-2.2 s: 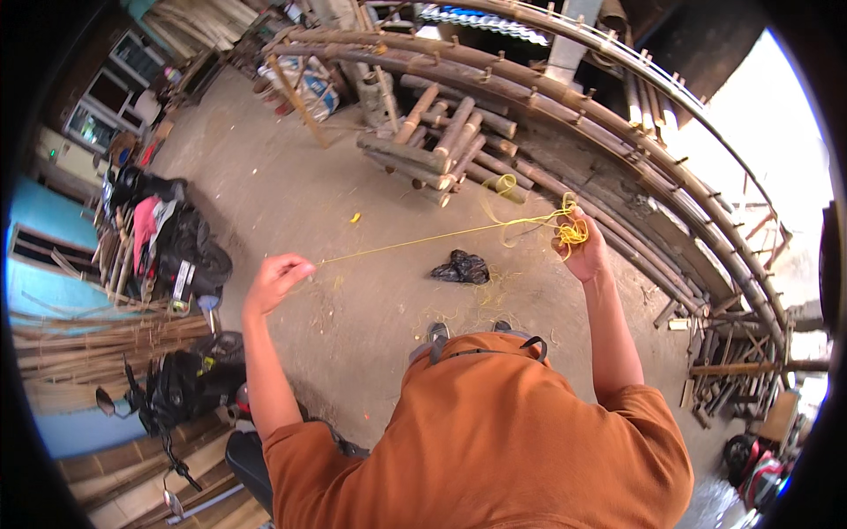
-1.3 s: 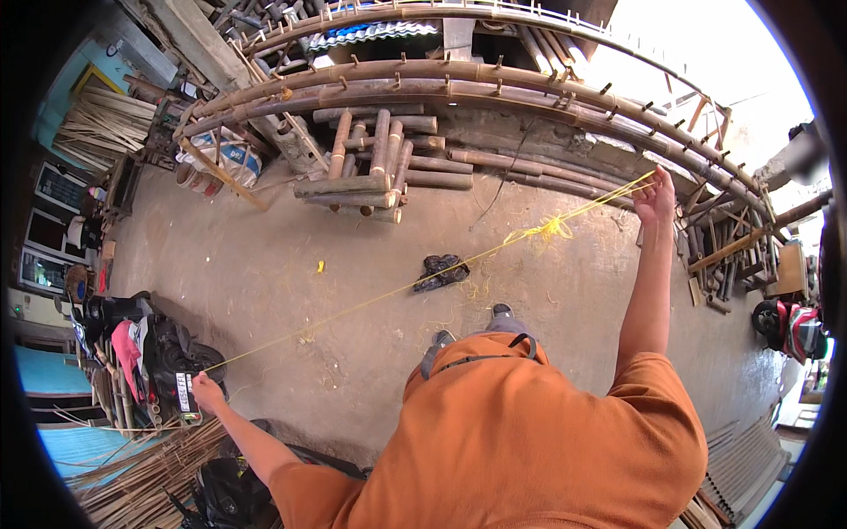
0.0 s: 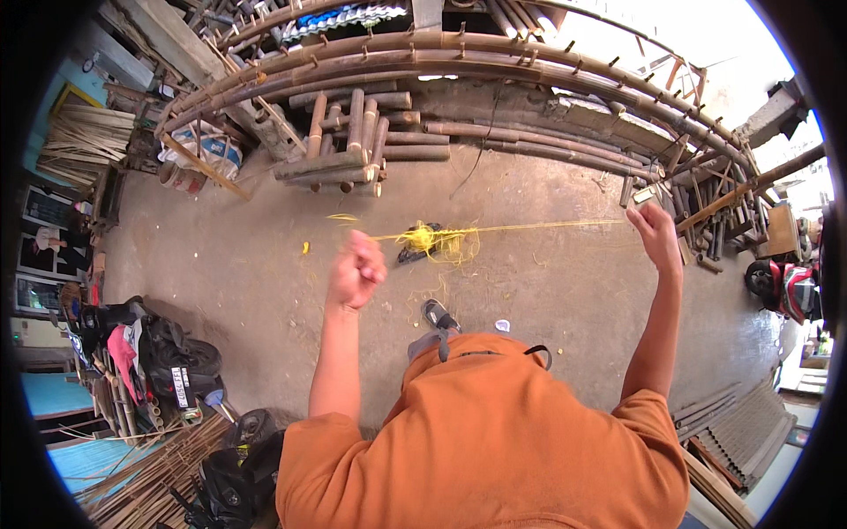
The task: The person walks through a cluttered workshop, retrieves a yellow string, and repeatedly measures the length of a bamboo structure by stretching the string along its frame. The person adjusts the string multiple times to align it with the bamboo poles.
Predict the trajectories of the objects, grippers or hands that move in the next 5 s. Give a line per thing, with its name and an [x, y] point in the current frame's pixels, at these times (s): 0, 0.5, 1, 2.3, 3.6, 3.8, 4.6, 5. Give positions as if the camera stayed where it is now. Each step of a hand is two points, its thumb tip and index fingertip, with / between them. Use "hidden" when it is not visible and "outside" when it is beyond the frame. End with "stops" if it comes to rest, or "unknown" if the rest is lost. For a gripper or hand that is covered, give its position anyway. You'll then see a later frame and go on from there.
yellow string: [430, 238] [504, 265] [599, 375] [555, 338] [630, 318] [676, 352] [615, 338] [593, 291]
left hand: [359, 238]/[368, 259] [395, 209]/[412, 237] [642, 344]/[631, 358] [494, 281]/[491, 278] [533, 266]/[534, 263] [408, 206]/[410, 201] [593, 336]/[599, 317] [533, 262]/[534, 268]
right hand: [629, 213]/[642, 229] [658, 346]/[656, 357] [592, 373]/[604, 348] [728, 391]/[723, 392] [672, 349]/[668, 361] [716, 371]/[709, 381] [649, 320]/[644, 319] [665, 334]/[671, 341]

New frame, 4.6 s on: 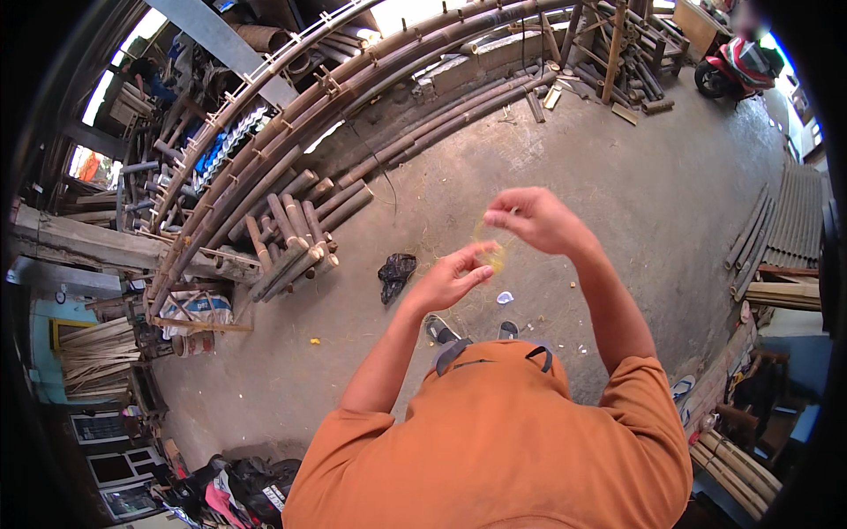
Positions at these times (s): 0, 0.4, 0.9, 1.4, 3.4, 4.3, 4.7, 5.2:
yellow string: [494, 257] [438, 234] [405, 225] [312, 225] [340, 122] [352, 137] [304, 158] [296, 169]
left hand: [479, 269]/[479, 248] [376, 250]/[382, 254] [292, 270]/[299, 270] [302, 219]/[309, 214] [338, 129]/[341, 125] [272, 192]/[269, 194] [293, 165]/[301, 163] [251, 215]/[257, 214]
right hand: [496, 218]/[502, 219] [552, 211]/[576, 211] [633, 116]/[637, 132] [338, 216]/[341, 212] [344, 113]/[343, 110] [339, 121]/[344, 123] [310, 136]/[315, 141] [363, 97]/[367, 100]

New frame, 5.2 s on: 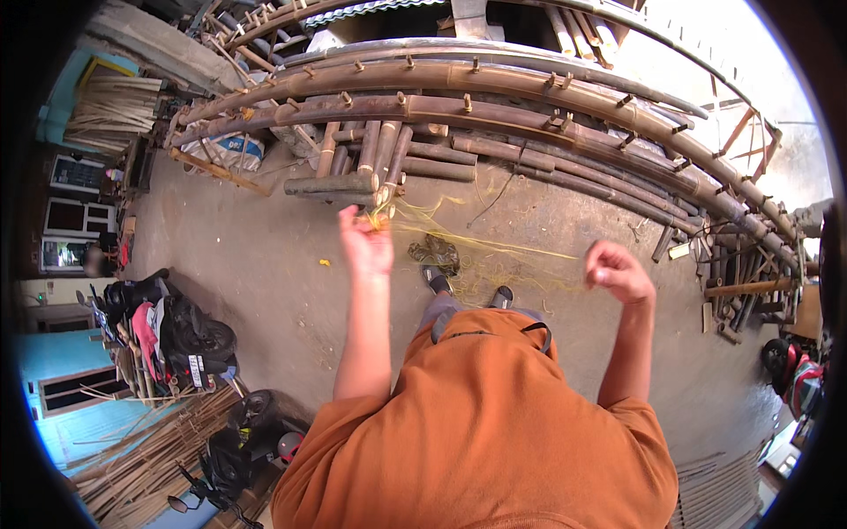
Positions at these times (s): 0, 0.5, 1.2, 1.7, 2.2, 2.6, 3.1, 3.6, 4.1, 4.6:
yellow string: [443, 238] [483, 280] [427, 229] [496, 236] [501, 224] [560, 245] [564, 248] [566, 249] [540, 251] [559, 236]
left hand: [341, 211]/[349, 206] [187, 238]/[188, 239] [320, 178]/[321, 185] [336, 116]/[348, 117] [345, 160]/[336, 141] [539, 252]/[544, 242] [558, 232]/[565, 232] [562, 237]/[560, 242] [529, 210]/[531, 208] [514, 210]/[521, 204]
right hand: [599, 267]/[597, 263] [732, 271]/[727, 272] [673, 284]/[679, 280] [518, 257]/[516, 257] [586, 237]/[575, 242] [614, 206]/[603, 210] [575, 248]/[580, 241] [574, 255]/[581, 251] [557, 265]/[560, 259] [622, 239]/[616, 237]

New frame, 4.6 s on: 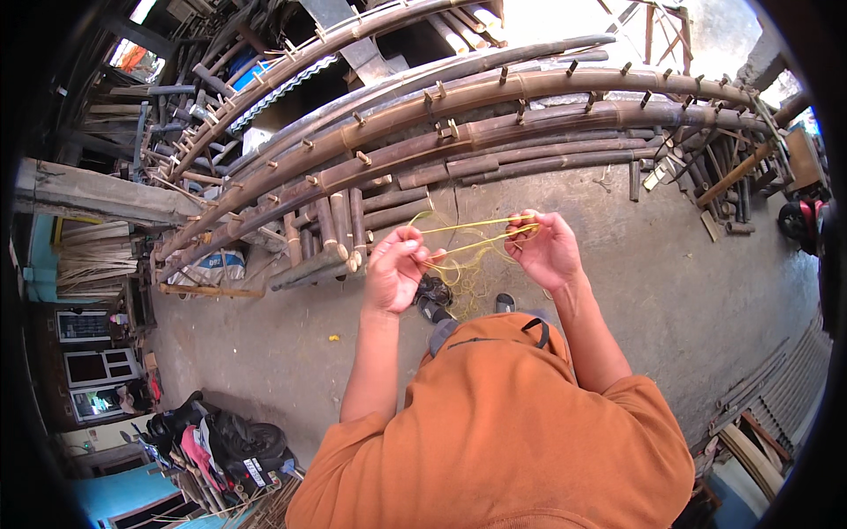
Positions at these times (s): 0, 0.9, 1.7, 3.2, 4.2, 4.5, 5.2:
yellow string: [466, 245] [491, 237] [476, 224] [435, 213] [505, 187] [589, 121] [603, 147]
left hand: [413, 242]/[417, 233] [339, 229]/[347, 227] [373, 205]/[375, 204] [170, 274]/[174, 269] [198, 191]/[195, 187] [495, 231]/[488, 206] [351, 157]/[360, 168]
right hand: [537, 214]/[528, 216] [653, 190]/[650, 178] [587, 202]/[587, 194] [671, 172]/[664, 175] [689, 162]/[686, 172] [654, 69]/[654, 65] [802, 234]/[801, 235]

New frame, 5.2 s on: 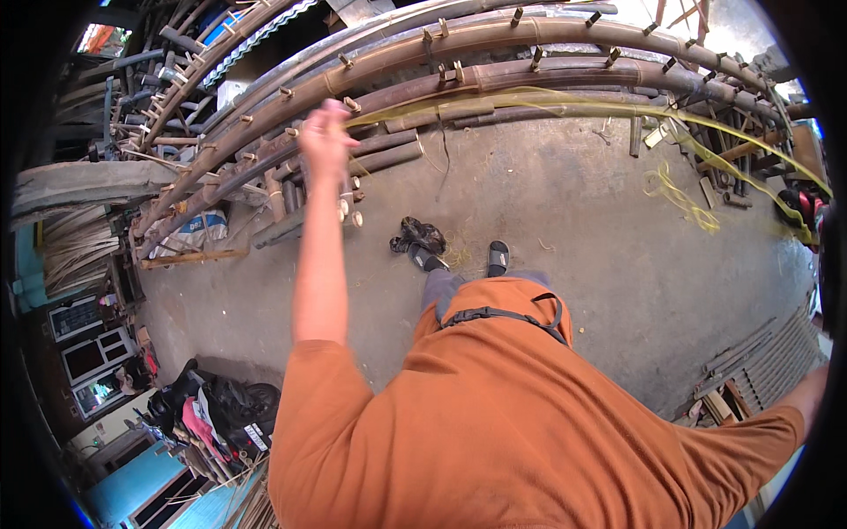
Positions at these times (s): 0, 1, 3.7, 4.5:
yellow string: [635, 112] [475, 429] outside [358, 499]
left hand: [338, 106]/[349, 118] [161, 430]/[188, 434] unknown
right hand: [809, 240]/[808, 240] [772, 279]/[770, 280] [392, 420]/[389, 413] [504, 113]/[480, 89]

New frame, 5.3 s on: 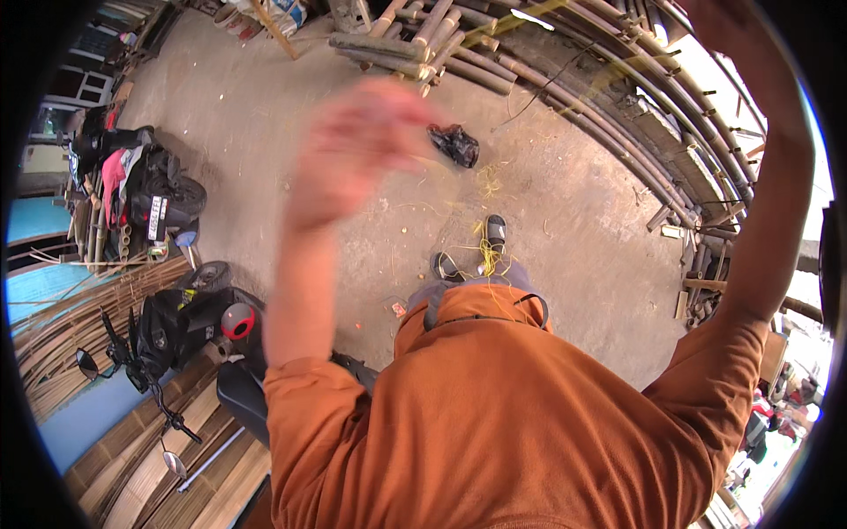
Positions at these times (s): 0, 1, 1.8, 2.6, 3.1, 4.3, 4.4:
yellow string: [490, 198] [473, 47] [505, 97] [501, 156] [541, 134] [531, 54] [528, 46]
left hand: [354, 105]/[396, 94] [259, 67]/[296, 51] [271, 81]/[293, 82] [463, 136]/[468, 142] [207, 142]/[206, 144] [479, 19]/[480, 25] [477, 13]/[478, 19]
right hand: [702, 32]/[696, 13] [604, 103]/[614, 100] [572, 130]/[575, 133] [553, 153]/[549, 162] [695, 182]/[691, 192] [514, 15]/[513, 21] [511, 9]/[510, 15]

